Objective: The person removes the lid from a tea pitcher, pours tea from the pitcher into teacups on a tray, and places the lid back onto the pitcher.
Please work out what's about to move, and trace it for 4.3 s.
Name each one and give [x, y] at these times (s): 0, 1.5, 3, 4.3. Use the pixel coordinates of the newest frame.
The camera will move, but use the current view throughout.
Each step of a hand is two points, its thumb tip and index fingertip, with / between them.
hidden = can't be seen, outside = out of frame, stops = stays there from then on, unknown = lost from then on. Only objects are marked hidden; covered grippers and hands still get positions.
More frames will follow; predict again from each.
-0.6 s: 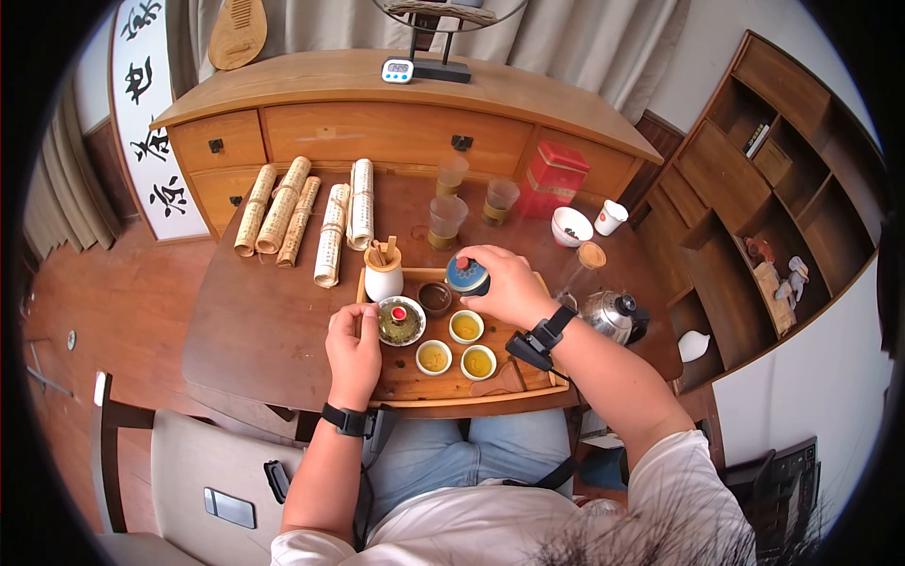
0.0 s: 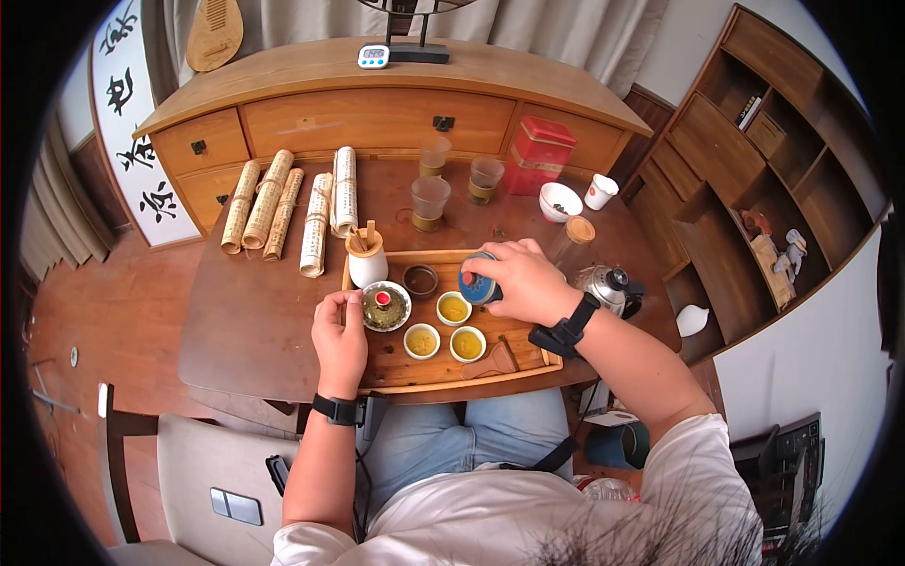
blue tea pitcher: [479, 283] [519, 287] stops
left hand: [355, 297]/[357, 297] [386, 308]/[376, 292] stops
right hand: [494, 304]/[472, 276] [505, 309]/[523, 266] [513, 313]/[533, 266] [507, 311]/[532, 266]

